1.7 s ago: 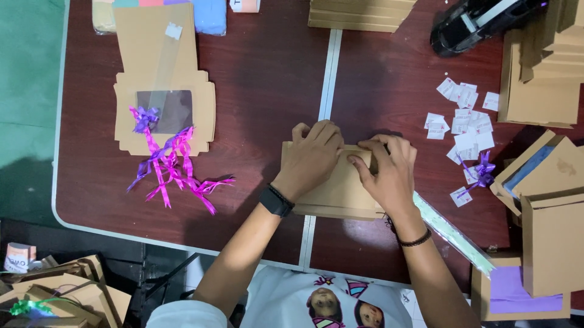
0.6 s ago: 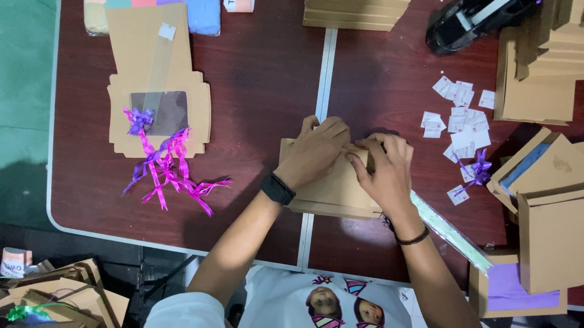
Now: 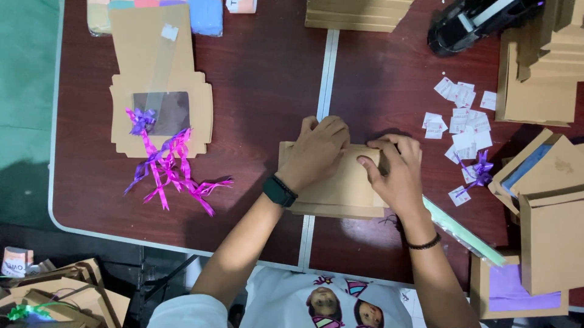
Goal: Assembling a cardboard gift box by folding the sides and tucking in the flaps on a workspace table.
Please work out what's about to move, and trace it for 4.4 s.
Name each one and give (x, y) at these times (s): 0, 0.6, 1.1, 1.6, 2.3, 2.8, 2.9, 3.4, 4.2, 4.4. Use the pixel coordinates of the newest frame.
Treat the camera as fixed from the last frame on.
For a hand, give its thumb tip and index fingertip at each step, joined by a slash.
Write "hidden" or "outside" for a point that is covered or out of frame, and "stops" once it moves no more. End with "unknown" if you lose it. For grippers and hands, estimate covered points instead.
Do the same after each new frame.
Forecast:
flat brown cardboard box blank: (332, 180) (327, 180) (320, 175) (325, 178) stops
green ribbon in clear packet: (451, 225) (450, 206) (457, 206) stops
left hand: (345, 150)/(345, 144) (339, 149)/(337, 144) (340, 146)/(338, 143) (345, 144)/(344, 140) (351, 148)/(351, 144) (353, 149)/(359, 141) (354, 148)/(358, 141) (362, 149)/(361, 143) (365, 152)/(371, 141) (367, 152)/(373, 145)
right hand: (360, 157)/(370, 145) (408, 136)/(404, 129) (350, 159)/(362, 142) (354, 159)/(368, 144) (355, 158)/(367, 145) (356, 158)/(369, 144) (356, 157)/(369, 144) (356, 158)/(369, 143) (363, 161)/(386, 131) (364, 163)/(385, 132)

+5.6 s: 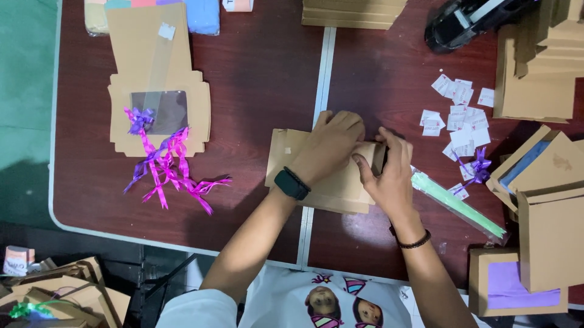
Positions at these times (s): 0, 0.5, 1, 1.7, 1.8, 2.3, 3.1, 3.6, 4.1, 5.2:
flat brown cardboard box blank: (323, 171) (323, 172) (326, 175) (326, 178) stops
left hand: (358, 147)/(360, 135) (351, 144)/(353, 138) (352, 147)/(349, 142) (352, 148)/(350, 140) (351, 146)/(349, 141) (350, 147)/(351, 139) (341, 146)/(338, 143) (329, 147)/(327, 143) (315, 150)/(312, 146) (288, 151)/(288, 149)
right hand: (357, 157)/(381, 130) (355, 157)/(380, 131) (354, 159)/(375, 132) (363, 155)/(362, 133) (362, 155)/(361, 134) (362, 154)/(364, 134) (355, 151)/(356, 140) stops

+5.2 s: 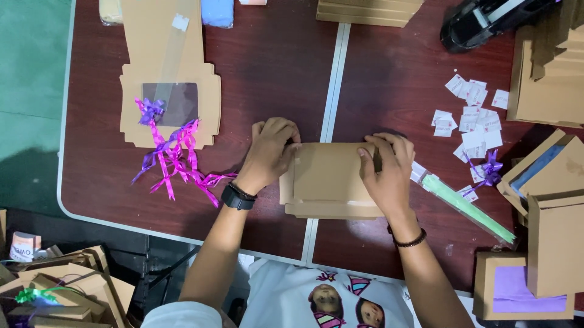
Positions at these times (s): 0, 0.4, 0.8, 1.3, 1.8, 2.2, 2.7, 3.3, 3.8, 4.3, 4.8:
left hand: (297, 147)/(297, 145) (297, 147)/(297, 145) (300, 147)/(299, 144) (306, 144)/(305, 142) (310, 143)/(310, 141) (314, 141)/(314, 139) (319, 142)/(319, 141) (327, 143)/(327, 143) (335, 142)/(335, 139) (342, 141)/(342, 137) (347, 141)/(348, 139)

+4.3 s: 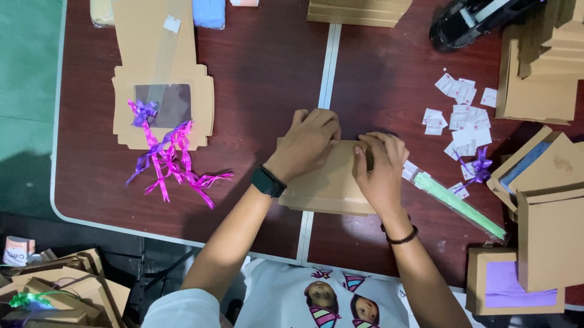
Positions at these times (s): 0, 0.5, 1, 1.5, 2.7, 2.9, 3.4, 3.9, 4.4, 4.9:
left hand: (334, 141)/(334, 137) (340, 141)/(341, 139) (340, 141)/(341, 140) (344, 143)/(346, 136) (359, 146)/(360, 138) (364, 146)/(366, 138) (361, 150)/(372, 134) (369, 151)/(375, 142) (372, 151)/(378, 147) (375, 147)/(382, 135)
right hand: (357, 147)/(359, 140) (362, 147)/(364, 139) (362, 147)/(364, 140) (362, 148)/(365, 140) (370, 156)/(384, 131) (370, 156)/(386, 129) (370, 155)/(388, 128) (373, 157)/(399, 123) stops

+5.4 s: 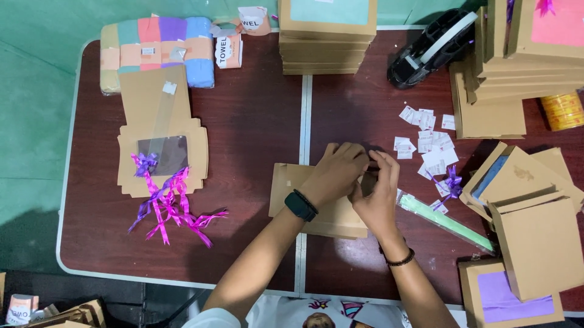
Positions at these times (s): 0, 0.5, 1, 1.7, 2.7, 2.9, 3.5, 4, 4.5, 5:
flat brown cardboard box blank: (322, 201) (322, 202) (318, 206) (318, 213) (307, 207) (307, 206) (307, 209) (312, 211) (314, 212) (323, 211)
left hand: (357, 176)/(363, 164) (353, 177)/(361, 164) (285, 187)/(297, 178) (313, 186)/(320, 176) (327, 185)/(330, 181) (325, 185)/(330, 180) (327, 187)/(330, 183) (324, 188)/(326, 182) (324, 186)/(326, 183) (320, 187)/(321, 182)
right hand: (356, 184)/(372, 152) (354, 183)/(369, 154) (348, 189)/(348, 180) (346, 189)/(341, 184) (352, 188)/(358, 176) (345, 194)/(356, 167) (347, 191)/(345, 168) (346, 189)/(341, 176) (345, 188)/(341, 172) (353, 186)/(345, 177)

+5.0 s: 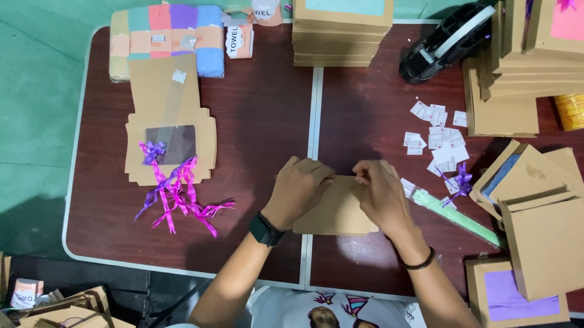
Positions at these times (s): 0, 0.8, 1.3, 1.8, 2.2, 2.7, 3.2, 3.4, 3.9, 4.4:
right hand: (363, 180)/(356, 171) (364, 180)/(356, 174) (361, 177)/(356, 167) (357, 181)/(355, 168) (353, 181)/(352, 166) (355, 179)/(354, 170) (352, 181)/(351, 158) (348, 181)/(346, 164) (346, 179)/(342, 164) (343, 176)/(339, 163)

